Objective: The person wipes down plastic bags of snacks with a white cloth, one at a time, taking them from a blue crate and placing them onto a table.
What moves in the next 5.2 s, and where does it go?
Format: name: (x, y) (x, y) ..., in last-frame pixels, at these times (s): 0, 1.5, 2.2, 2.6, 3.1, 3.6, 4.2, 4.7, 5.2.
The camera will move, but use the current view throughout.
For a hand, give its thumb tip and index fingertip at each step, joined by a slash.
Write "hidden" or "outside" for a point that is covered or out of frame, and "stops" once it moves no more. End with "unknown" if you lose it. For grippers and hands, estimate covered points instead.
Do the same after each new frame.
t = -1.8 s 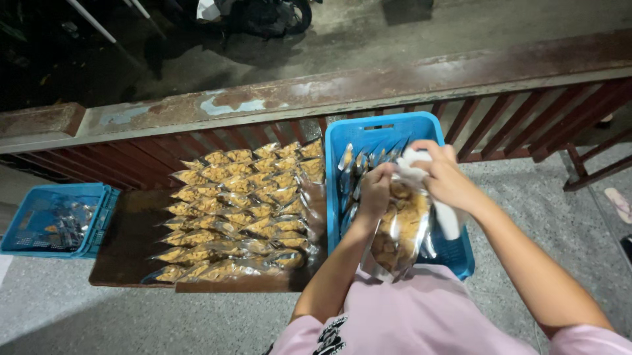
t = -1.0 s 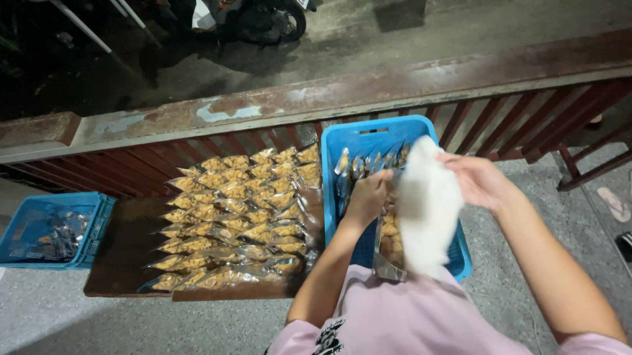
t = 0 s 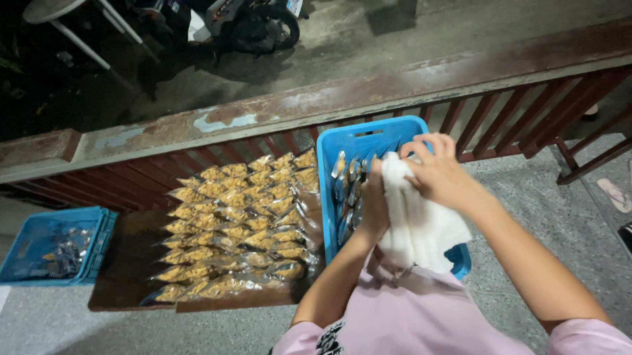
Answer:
white cloth: (417, 219) (420, 194) (406, 191) (391, 211) (414, 210) (404, 200) (431, 224) (378, 213) (383, 195)
clear and silver snack bag: (385, 258) (395, 186) (372, 164) (349, 151) (373, 159) (381, 150) (376, 167) (373, 141) (354, 151)
left hand: (379, 166)/(395, 166) (411, 185)/(400, 154) (391, 186)/(376, 157) (357, 170)/(364, 154) (344, 155)/(336, 147) (377, 173)/(378, 152) (352, 156)/(360, 136) (368, 171)/(384, 156) (357, 174)/(363, 153)
right hand: (409, 181)/(407, 166) (423, 156)/(419, 144) (390, 188)/(402, 162) (403, 206)/(406, 185) (412, 209)/(421, 180) (402, 157)/(417, 123) (402, 214)/(408, 186) (379, 200)/(383, 163) (376, 173)/(384, 134)

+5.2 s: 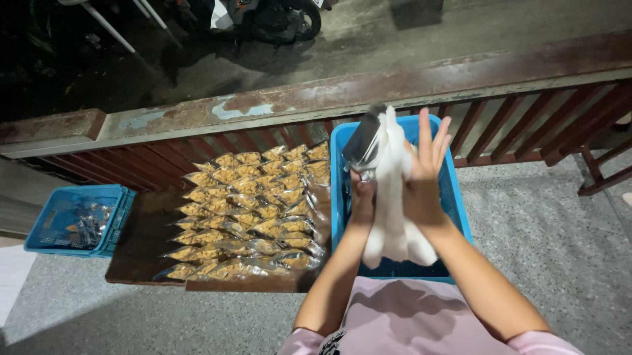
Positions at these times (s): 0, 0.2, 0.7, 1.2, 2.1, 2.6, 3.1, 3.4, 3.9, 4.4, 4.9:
white cloth: (392, 192) (378, 207) (394, 220) (421, 228) (421, 228) (421, 228) (421, 228) (421, 228) (432, 221) (461, 201) (451, 193)
clear and silver snack bag: (365, 146) (384, 129) (355, 160) (348, 163) (317, 175) (315, 181) stops
clear and silver snack bag: hidden hidden hidden (431, 248) (431, 248) (431, 248) (431, 248) (429, 243) (426, 236) (424, 229) (414, 186)
left hand: (367, 169)/(374, 148) (375, 169)/(383, 149) (350, 170)/(349, 157) (338, 173)/(327, 151) (317, 179)/(306, 171) (319, 184)/(319, 179) (336, 202)/(338, 196) (399, 243)/(398, 235) (423, 232)/(418, 221) (430, 246)/(426, 247) (401, 205)/(396, 208)
right hand: (385, 167)/(395, 129) (376, 189)/(391, 144) (395, 204)/(400, 178) (359, 198)/(370, 166) (324, 175)/(323, 170) (316, 183)/(316, 174) (351, 213)/(350, 207) (429, 234)/(432, 249) (446, 208)/(440, 207) (488, 189)/(481, 195) (482, 186)/(459, 181)

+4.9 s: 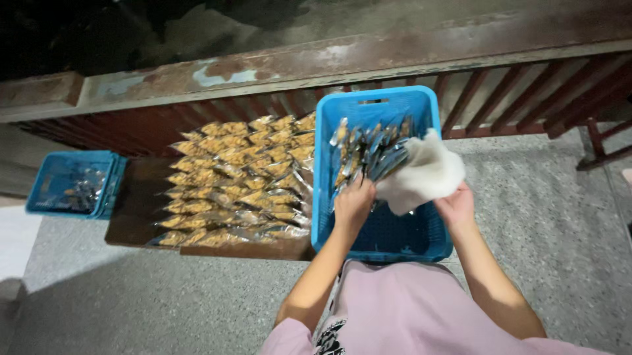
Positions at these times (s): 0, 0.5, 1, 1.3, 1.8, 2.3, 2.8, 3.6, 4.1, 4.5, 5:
white cloth: (425, 174) (416, 171) (425, 150) (424, 149) (406, 142) (433, 183) (414, 163) (400, 187) (406, 179) (414, 182) (403, 174)
clear and silver snack bag: (383, 168) (356, 196) (365, 206) (370, 206) (367, 203) (368, 212) (367, 216) (373, 216) (371, 211) (375, 201) (370, 199)
left hand: (371, 185)/(366, 188) (354, 177)/(353, 162) (377, 160)/(381, 162) (384, 157)/(387, 157) (367, 150)/(370, 149) (364, 154)/(368, 157) (374, 158)/(368, 150) (372, 154)/(379, 158) (373, 146)/(379, 149) (369, 146)/(379, 149) (361, 142)/(371, 143)
right hand: (454, 169)/(433, 162) (432, 157)/(417, 151) (423, 143)/(411, 138) (424, 146)/(416, 131) (421, 153)/(420, 142) (456, 138)/(435, 136) (429, 179)/(412, 153) (382, 172)/(390, 157) (389, 162)/(381, 151) (414, 167)/(408, 157) (399, 166)/(400, 149)

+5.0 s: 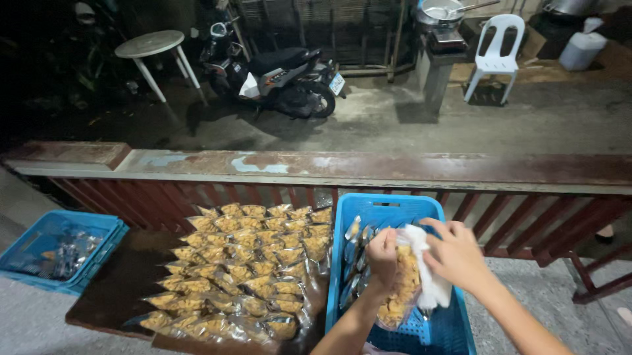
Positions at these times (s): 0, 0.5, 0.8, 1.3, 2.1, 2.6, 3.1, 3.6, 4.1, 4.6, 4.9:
white cloth: (427, 266) (418, 266) (411, 263) (420, 258) (402, 235) (403, 235) (425, 229) (410, 254) (409, 232) (405, 238) (399, 296)
clear and silver snack bag: (400, 284) (397, 297) (390, 287) (394, 276) (392, 277) (393, 287) (399, 252) (391, 254) (396, 257) (385, 228) (383, 232)
left hand: (392, 230)/(400, 233) (387, 233)/(393, 239) (383, 237)/(390, 241) (384, 235)/(386, 239) (391, 238)/(391, 234) (390, 236)/(392, 235) (375, 197)/(378, 202) (385, 220)/(389, 207) (397, 240)/(401, 221) (383, 232)/(395, 221) (363, 224)/(382, 215)
right hand: (426, 257)/(426, 242) (407, 256)/(409, 243) (404, 258)/(407, 242) (425, 254)/(423, 244) (405, 241)/(406, 232) (403, 242)/(406, 237) (416, 248)/(405, 240) (429, 264)/(414, 241) (406, 240)/(418, 212) (407, 246)/(413, 212) (404, 292)/(412, 256)

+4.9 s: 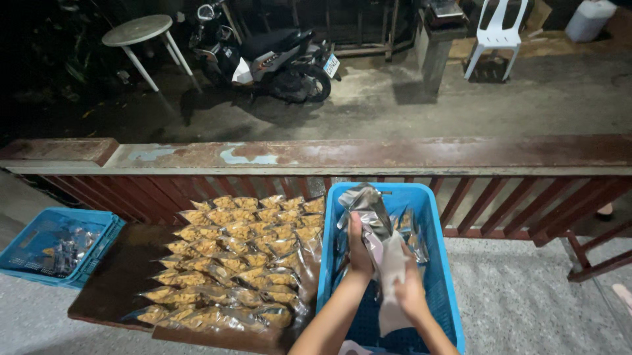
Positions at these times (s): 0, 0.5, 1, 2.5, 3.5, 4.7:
white cloth: (394, 281) (416, 254) (415, 233) (406, 324) stops
clear and silver snack bag: (370, 222) (391, 224) (393, 210) (388, 260) (296, 234) (311, 258)
left hand: (350, 215)/(369, 204) (365, 210)/(366, 201) (383, 231)/(383, 217) (369, 240)/(366, 236) (293, 238)/(283, 233) (328, 258)/(329, 256)
right hand: (395, 280)/(402, 243) (408, 275)/(420, 248) (394, 238)/(418, 210) (422, 271)/(415, 253) (300, 241)/(311, 229) (363, 294)/(356, 292)

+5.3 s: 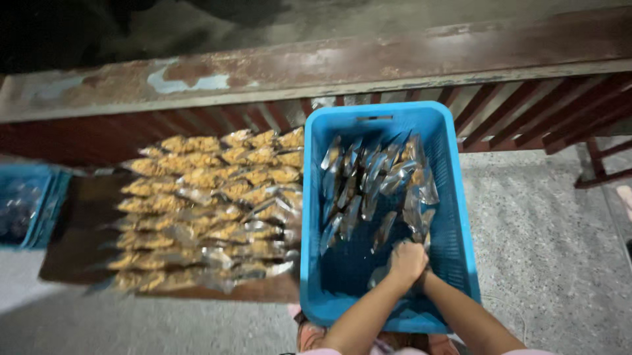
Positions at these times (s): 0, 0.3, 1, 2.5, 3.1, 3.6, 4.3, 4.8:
white cloth: (387, 278) (414, 285) (544, 302) (497, 249) (498, 224) (522, 242) (472, 231) (452, 232)
clear and silver snack bag: (423, 227) (429, 226) (383, 228) (400, 251) (396, 251) (401, 257) (401, 259) (399, 263)
left hand: (427, 252)/(418, 250) (426, 235)/(424, 228) (349, 185)/(354, 180) (391, 189)/(383, 192) (395, 199)/(391, 197) (401, 200)/(397, 194) (399, 196)/(401, 205) (395, 196)/(401, 190)
right hand: (393, 262)/(394, 256) (400, 267)/(395, 265) (470, 288)/(477, 249) (450, 241)/(443, 205) (465, 207)/(459, 200) (487, 255)/(489, 238) (423, 228)/(421, 214) (400, 226)/(400, 220)

